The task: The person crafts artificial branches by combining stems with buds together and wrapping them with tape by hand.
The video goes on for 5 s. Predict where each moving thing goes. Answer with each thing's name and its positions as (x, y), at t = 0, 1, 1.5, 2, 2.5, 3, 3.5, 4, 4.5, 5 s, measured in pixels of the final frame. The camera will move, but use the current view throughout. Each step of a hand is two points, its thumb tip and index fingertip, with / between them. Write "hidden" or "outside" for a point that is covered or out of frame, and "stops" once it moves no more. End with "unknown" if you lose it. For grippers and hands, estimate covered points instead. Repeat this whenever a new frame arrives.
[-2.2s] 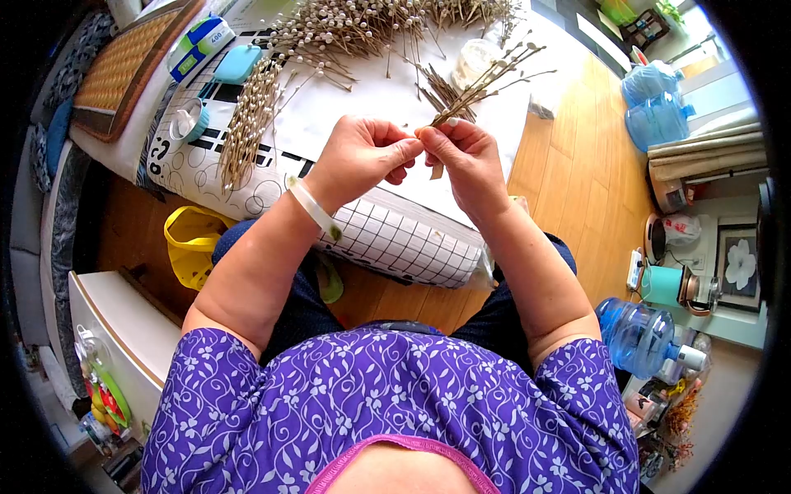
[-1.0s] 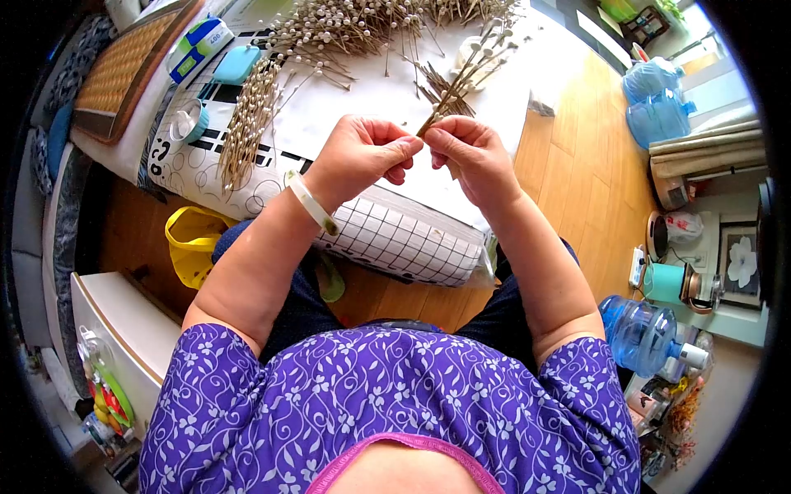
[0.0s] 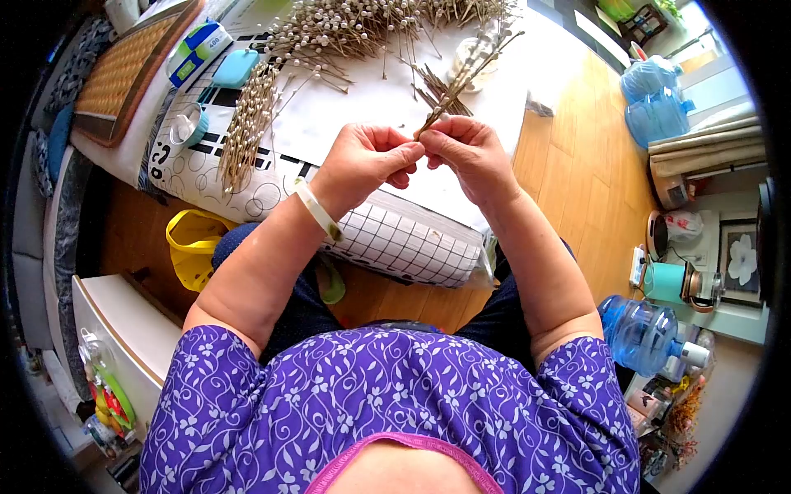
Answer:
bunch of stems with white buds: (457, 84) (426, 75) (418, 87) (399, 86) (412, 92) (412, 88) (408, 91) (401, 89) (409, 89) (402, 89)
strip of brown tape: hidden hidden hidden (424, 133) (421, 137) (418, 142) (415, 147) hidden hidden hidden
left hand: (419, 146)/(418, 153) (418, 147)/(417, 152) (417, 147)/(418, 146) (405, 130)/(409, 127) (407, 139)/(408, 136) (413, 136)/(408, 136) (409, 132)/(411, 133) stops
right hand: (428, 133)/(423, 137) (420, 130)/(411, 129) (420, 141)/(418, 143) (438, 145)/(430, 139) (409, 151)/(413, 149) (409, 148)/(410, 147) (422, 158)/(427, 163) (404, 142)/(409, 147) (402, 144)/(403, 144) (401, 149)/(401, 148)

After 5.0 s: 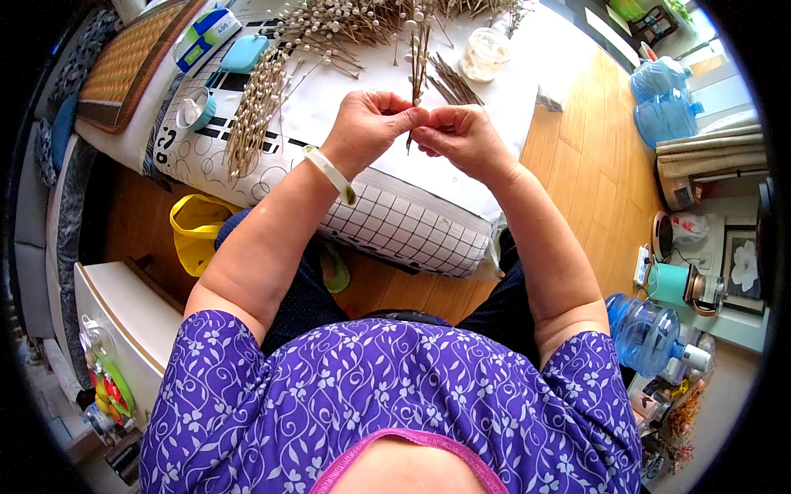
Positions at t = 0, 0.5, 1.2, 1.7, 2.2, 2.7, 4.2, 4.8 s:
bunch of stems with white buds: (417, 74) (420, 77) (416, 68) (415, 70) (412, 67) (406, 64) (388, 40) (374, 37)
left hand: (424, 114)/(421, 117) (424, 116)/(427, 117) (421, 110)/(422, 111) (421, 113)/(422, 112) (420, 107)/(422, 112) (418, 103)/(419, 107) (409, 87)/(407, 89) (398, 73)/(399, 79)
right hand: (415, 134)/(414, 134) (423, 131)/(424, 137) (414, 130)/(414, 130) (417, 130)/(417, 131) (424, 131)/(422, 134) (411, 129)/(419, 135) (511, 55)/(514, 57) (528, 78)/(524, 68)

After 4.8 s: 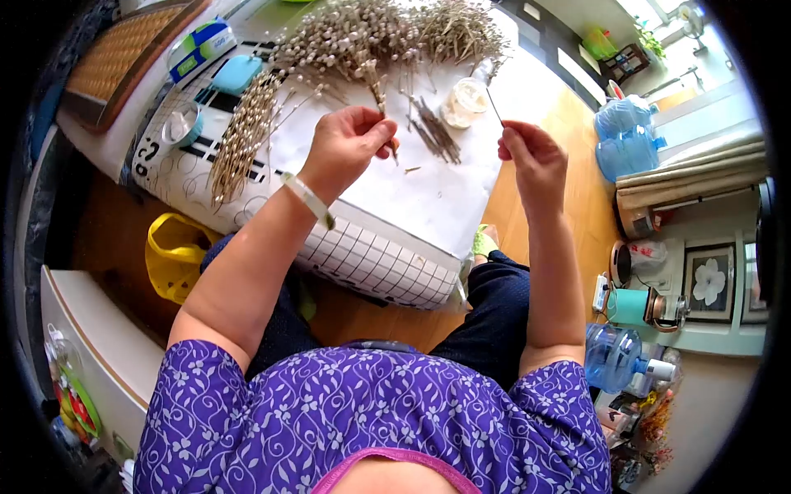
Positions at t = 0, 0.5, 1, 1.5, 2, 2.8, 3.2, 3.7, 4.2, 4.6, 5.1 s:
bunch of stems with white buds: (374, 84) (369, 93) (369, 93) (370, 92) (373, 94) (375, 97) (385, 90) (385, 99) (431, 117) (429, 115) (452, 115)
thin glue applicator stick: (496, 109) (405, 160) (409, 157) (412, 155) (409, 156) (410, 156) (518, 107) hidden hidden hidden hidden
left hand: (393, 122)/(392, 126) (389, 114)/(390, 120) (391, 116)/(391, 123) (392, 117)/(392, 125) (394, 118)/(394, 125) (396, 121)/(395, 127) (400, 127)/(397, 132) (401, 126)/(393, 130) (420, 176)/(421, 170) (419, 165)/(415, 163) (433, 173)/(440, 175)
right hand: (507, 134)/(504, 124) (429, 180)/(425, 173) (430, 174)/(427, 169) (431, 174)/(427, 166) (428, 179)/(422, 169) (430, 175)/(426, 169) (519, 117)/(516, 115) (503, 94)/(503, 101) (408, 150)/(418, 159) (417, 148)/(417, 153) (445, 135)/(436, 145)

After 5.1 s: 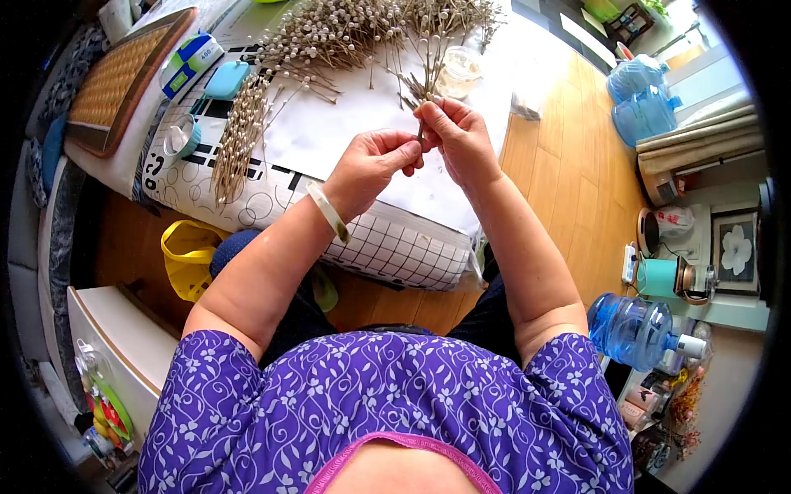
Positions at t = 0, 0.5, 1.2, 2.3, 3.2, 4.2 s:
bunch of stems with white buds: (430, 84) (433, 84) (415, 84) (375, 78) (374, 74) (363, 87)
left hand: (418, 146)/(427, 148) (415, 144)/(421, 149) (399, 131)/(405, 140) (382, 107)/(384, 109) (391, 113)/(392, 114) (388, 151)/(385, 144)
right hand: (426, 106)/(418, 117) (420, 108)/(412, 123) (412, 120)/(407, 128) (386, 147)/(390, 144) (391, 128)/(395, 129) (494, 98)/(497, 107)

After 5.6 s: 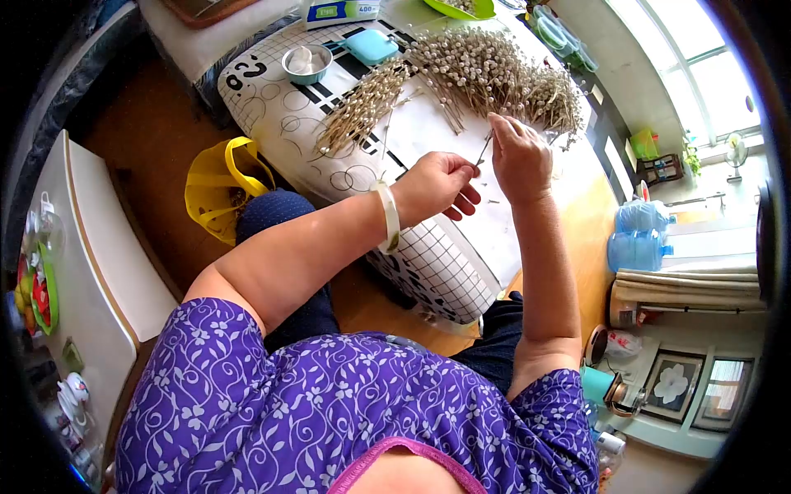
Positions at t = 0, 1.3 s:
bunch of stems with white buds: (488, 140) (552, 128)
left hand: (473, 167)/(476, 171) (500, 174)/(500, 175)
right hand: (501, 126)/(499, 115) (472, 153)/(470, 151)

